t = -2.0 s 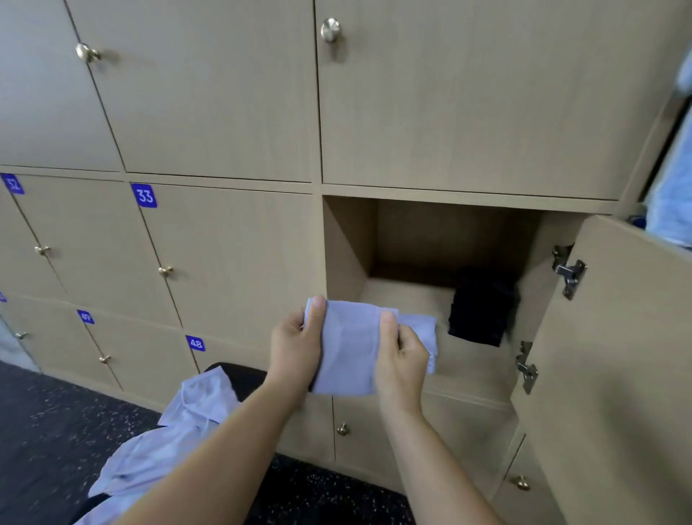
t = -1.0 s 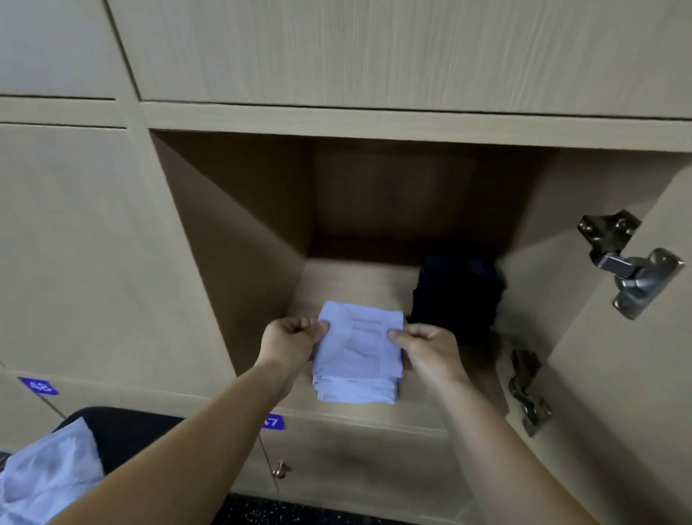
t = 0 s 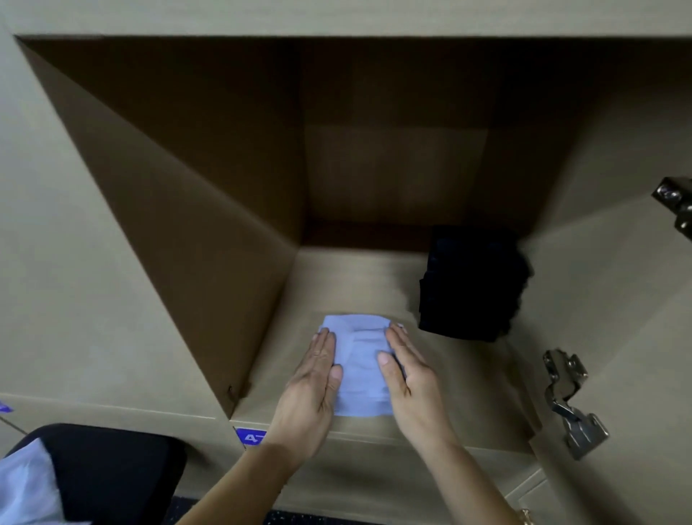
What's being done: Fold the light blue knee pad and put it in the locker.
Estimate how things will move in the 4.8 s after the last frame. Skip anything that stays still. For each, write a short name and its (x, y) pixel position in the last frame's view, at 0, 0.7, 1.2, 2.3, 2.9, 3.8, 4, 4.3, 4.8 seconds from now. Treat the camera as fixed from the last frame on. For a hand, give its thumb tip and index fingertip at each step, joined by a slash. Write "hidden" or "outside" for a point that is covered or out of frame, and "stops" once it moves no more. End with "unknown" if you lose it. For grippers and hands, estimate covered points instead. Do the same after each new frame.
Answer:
left hand: (337, 363)/(330, 327) (282, 383)/(261, 313) outside outside outside unknown
right hand: (379, 355)/(387, 327) (375, 363)/(378, 291) outside outside outside unknown

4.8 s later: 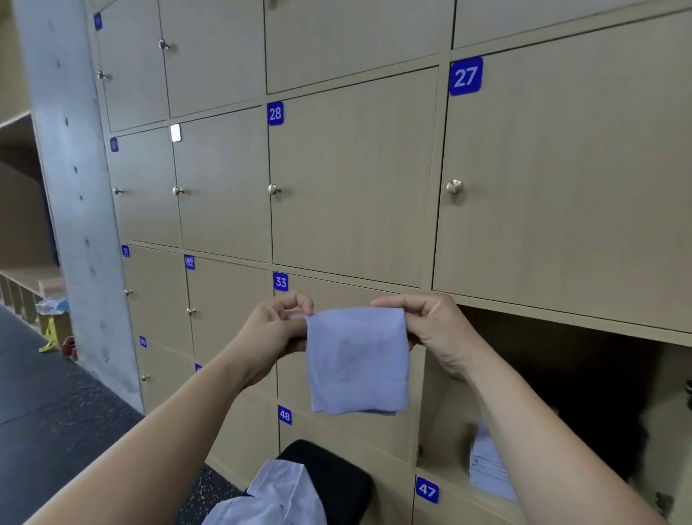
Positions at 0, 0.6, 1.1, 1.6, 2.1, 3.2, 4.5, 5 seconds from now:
light blue knee pad: (358, 359) (370, 402) (410, 400) (472, 441) outside (509, 449) (503, 445) (503, 445)
left hand: (321, 328)/(308, 318) (390, 360)/(361, 372) (401, 347)/(377, 377) (439, 393)/(455, 430) (468, 503)/(474, 514) (498, 424)/(488, 410) (467, 407)/(458, 379) (339, 451)/(331, 422)
right hand: (388, 315)/(372, 307) (397, 351)/(375, 343) (427, 401)/(425, 399) (511, 415)/(510, 456) (528, 514)/outside (520, 432)/(525, 426) (526, 419)/(537, 393) (427, 456)/(430, 431)

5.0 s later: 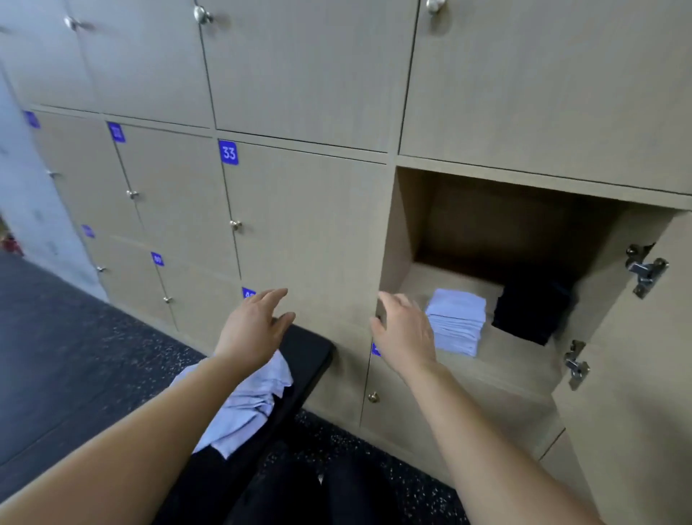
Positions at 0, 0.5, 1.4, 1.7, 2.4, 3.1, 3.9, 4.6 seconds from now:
light blue knee pad: (270, 373) (270, 373) (257, 361) (260, 359) (281, 279) (329, 205) (327, 277) (323, 357)
left hand: (290, 312)/(283, 289) (194, 389)/(188, 369) (251, 383)/(265, 367) (254, 363)/(260, 365) (269, 235)/(267, 234) (280, 173)/(289, 158) (292, 225)/(304, 251) (334, 296)/(332, 313)
right hand: (377, 313)/(381, 294) (280, 381)/(283, 374) (286, 404)/(284, 394) (286, 367)/(283, 366) (287, 190)/(296, 213) (333, 147)/(312, 129) (360, 238)/(339, 227) (338, 285)/(352, 312)

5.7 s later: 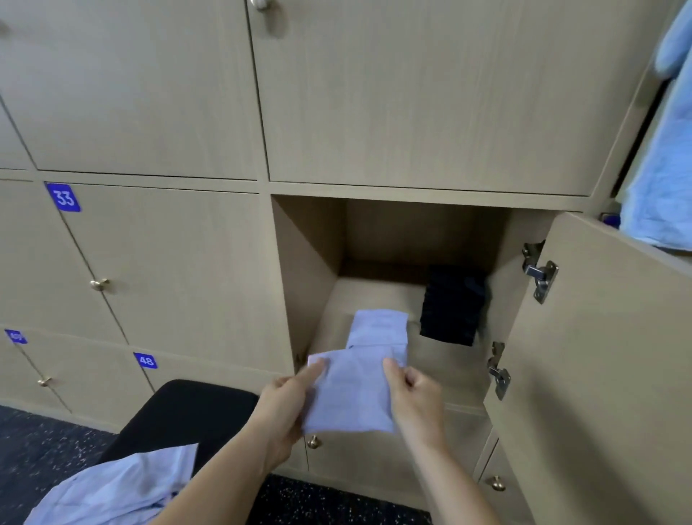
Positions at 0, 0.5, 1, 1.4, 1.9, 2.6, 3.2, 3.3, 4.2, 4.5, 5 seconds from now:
light blue knee pad: (351, 390) (376, 317) (380, 327) (380, 328) (381, 339) (375, 330) stops
light blue knee pad: (135, 476) (135, 476) (135, 476) (135, 476) (135, 476) (135, 476) (135, 476) (135, 476) (135, 476) (135, 476) (118, 479)
left hand: (324, 359)/(330, 382) (359, 304)/(355, 313) (362, 316)/(356, 328) (370, 311)/(366, 299) (372, 324)/(367, 309) (361, 318)/(352, 295) (186, 395)/(174, 360) (126, 431)/(112, 395) (128, 514)/(126, 490) (180, 482)/(181, 466) (182, 486)/(186, 487)
right hand: (387, 357)/(402, 392) (400, 309)/(403, 322) (401, 317)/(405, 321) (389, 318)/(396, 303) (393, 328)/(395, 314) (392, 323)/(397, 305) (285, 367)/(295, 327) (242, 392)/(254, 348) (201, 490)/(200, 465) (199, 460)/(191, 451) (200, 467)/(189, 458)

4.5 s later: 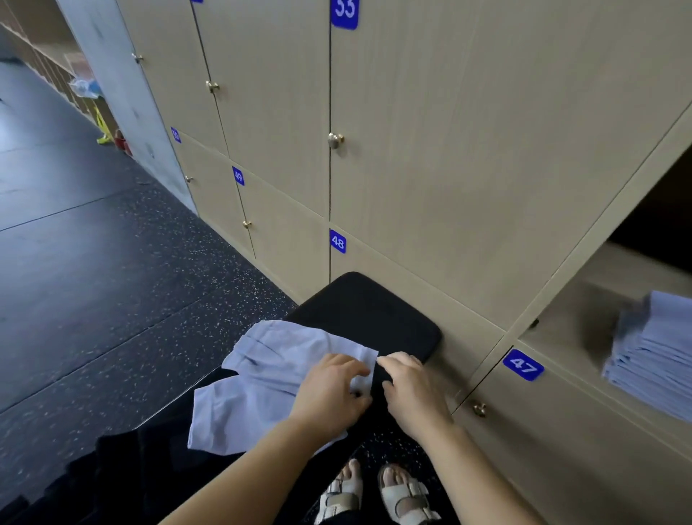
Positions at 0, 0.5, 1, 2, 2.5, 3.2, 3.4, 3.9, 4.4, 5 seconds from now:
light blue knee pad: (306, 350) (307, 351) (331, 323) hidden hidden hidden hidden hidden outside outside
left hand: (368, 392)/(368, 372) (363, 392)/(365, 394) (314, 319)/(314, 321) unknown
right hand: (388, 377)/(378, 362) (377, 379)/(366, 362) (360, 312)/(355, 312) unknown

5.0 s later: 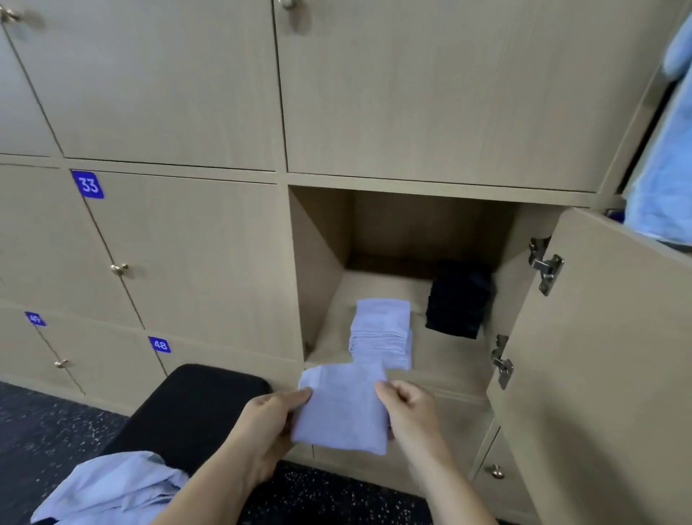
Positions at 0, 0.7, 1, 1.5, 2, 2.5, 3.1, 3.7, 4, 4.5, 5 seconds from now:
light blue knee pad: (343, 407) (386, 308) (384, 316) (386, 322) (386, 329) (384, 318) (384, 318) (384, 318) hidden hidden hidden
light blue knee pad: hidden hidden hidden hidden hidden hidden (86, 484) (86, 484) (86, 484) (116, 478) (81, 449)
left hand: (312, 396)/(318, 408) (366, 296)/(365, 301) (366, 307)/(366, 310) (379, 306)/(376, 294) (375, 315)/(371, 299) (356, 311)/(352, 298) (171, 410)/(170, 389) outside outside/(33, 512) outside/(41, 515) (45, 464)/(24, 449)
right hand: (375, 381)/(383, 409) (412, 297)/(411, 299) (408, 307)/(407, 306) (391, 308)/(397, 292) (398, 317)/(400, 306) (404, 307)/(403, 291) (260, 393)/(258, 370) (148, 502)/(158, 503) (96, 494)/(106, 493) (57, 498)/(69, 504) (78, 413)/(65, 425)

